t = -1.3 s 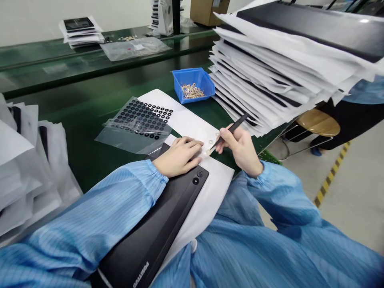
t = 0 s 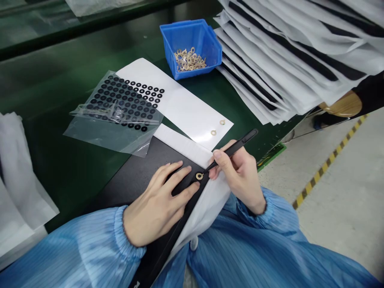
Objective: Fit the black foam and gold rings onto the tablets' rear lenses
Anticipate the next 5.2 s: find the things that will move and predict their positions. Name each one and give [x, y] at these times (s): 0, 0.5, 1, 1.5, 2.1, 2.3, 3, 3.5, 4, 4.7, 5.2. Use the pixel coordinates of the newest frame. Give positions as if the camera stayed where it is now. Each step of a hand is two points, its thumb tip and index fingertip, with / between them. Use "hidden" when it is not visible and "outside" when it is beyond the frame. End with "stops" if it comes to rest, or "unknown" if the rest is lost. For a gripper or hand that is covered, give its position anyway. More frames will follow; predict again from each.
black tweezers: [231, 150] [232, 151] [242, 158] [240, 164] outside [192, 12] [142, 122] [141, 115] [136, 88] [132, 105] [135, 110]
black tablet: [150, 200] [150, 199] [150, 201] [149, 203] [145, 228] [138, 229] stops
small gold ring: [199, 176] [200, 176] [199, 174] [199, 176] [192, 30] hidden hidden hidden hidden hidden hidden
left hand: [179, 196]/[197, 185] [180, 196]/[199, 182] [188, 191]/[200, 176] [183, 192]/[200, 178] [178, 189]/[183, 182] [112, 156]/[102, 158] [122, 140]/[122, 165] [114, 132]/[130, 154] [111, 117]/[131, 137] [136, 126]/[139, 126] [140, 132]/[136, 129]
right hand: [212, 150]/[217, 160] [212, 151]/[217, 160] [221, 159]/[219, 163] [215, 164]/[215, 168] outside [186, 9]/[183, 8] [145, 130]/[152, 124] [146, 123]/[154, 120] [131, 102]/[143, 108] [135, 118]/[141, 123] [139, 124]/[141, 129]

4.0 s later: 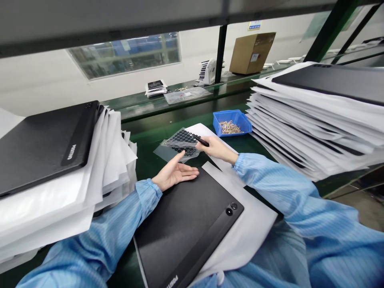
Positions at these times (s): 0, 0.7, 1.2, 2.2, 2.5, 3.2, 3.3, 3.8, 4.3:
black tweezers: [200, 140] [195, 148] [196, 150] [245, 191] [245, 191] [276, 197] [271, 197] [268, 197] [267, 197]
black tablet: [185, 226] [185, 226] [185, 226] [189, 232] stops
left hand: [184, 151]/[193, 164] [194, 159]/[197, 159] [194, 163]/[194, 161] [215, 205]/[199, 211] [216, 203]/[199, 209] [224, 211]/[234, 205] stops
right hand: [196, 146]/[200, 150] [194, 155]/[197, 158] [195, 158]/[196, 161] [234, 201]/[237, 205] [234, 202]/[237, 206] [266, 182]/[256, 204] [253, 185]/[254, 203] [245, 187]/[253, 200] [243, 188]/[252, 200]

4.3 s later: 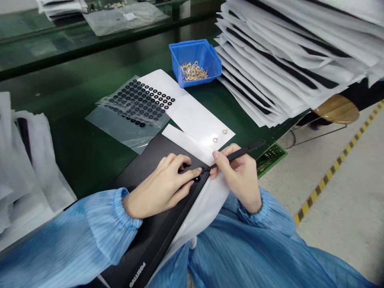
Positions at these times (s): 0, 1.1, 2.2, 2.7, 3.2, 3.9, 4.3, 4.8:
black tweezers: [235, 155] [140, 92] [191, 41] [202, 33] [220, 34] [208, 138] [209, 138] hidden
white protective sheet: [203, 202] [203, 202] [203, 202] [203, 202] [203, 202] [214, 207] [240, 206] hidden
left hand: [190, 179]/[200, 172] [190, 179]/[196, 173] [188, 178]/[197, 174] [187, 179]/[196, 174] [186, 178]/[196, 174] [142, 168]/[127, 175] [142, 175]/[119, 181] unknown
right hand: [210, 151]/[219, 161] [129, 108]/[135, 108] [185, 56]/[186, 55] [192, 48]/[193, 51] [203, 49]/[206, 51] [197, 150]/[207, 152] [198, 145]/[213, 147] unknown

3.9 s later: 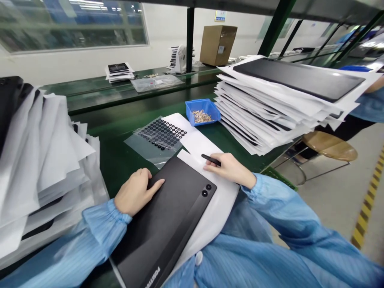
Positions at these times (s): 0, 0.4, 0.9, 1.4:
black tweezers: [212, 160] [212, 158] [318, 169] outside
black tablet: [163, 224] [166, 216] [241, 80] [345, 26]
white protective sheet: [216, 208] [228, 193] hidden outside
left hand: [162, 179]/[149, 183] [168, 177]/[149, 182] [220, 80]/[169, 78] [299, 24]/[303, 20]
right hand: [203, 169]/[211, 171] [204, 162]/[215, 165] [350, 163]/[267, 158] outside

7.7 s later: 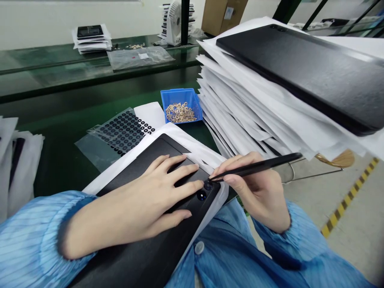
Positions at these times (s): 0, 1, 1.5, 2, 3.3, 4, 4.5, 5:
black tweezers: [255, 167] [109, 115] [166, 64] [179, 96] [195, 116] hidden hidden [346, 172]
black tablet: [153, 212] [161, 216] [163, 215] [154, 211] [147, 208] [83, 132] [341, 60] [312, 63]
white protective sheet: [207, 208] [207, 208] [207, 208] [207, 208] [196, 265] [125, 258] [334, 122] [295, 88]
black tablet: hidden hidden hidden hidden hidden hidden outside [141, 223]
left hand: [187, 210]/[205, 190] [167, 250]/[183, 207] [167, 247]/[182, 204] [166, 242]/[182, 205] [108, 186]/[113, 166] unknown
right hand: [223, 175]/[222, 173] [96, 128]/[109, 129] [153, 80]/[158, 85] [171, 104]/[175, 102] [162, 138]/[195, 145] unknown

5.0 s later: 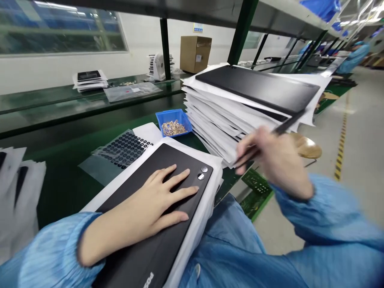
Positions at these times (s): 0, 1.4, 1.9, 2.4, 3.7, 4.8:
black tweezers: [270, 138] [223, 144] [222, 144] [219, 141] [170, 118] [212, 156]
black tablet: [153, 216] hidden [153, 192] [154, 191] [154, 221] [149, 230]
right hand: [265, 123]/[244, 149] [206, 158]/[208, 161] [203, 159]/[209, 161] [204, 156]/[207, 156] [164, 123]/[167, 122] [201, 162]/[214, 167]

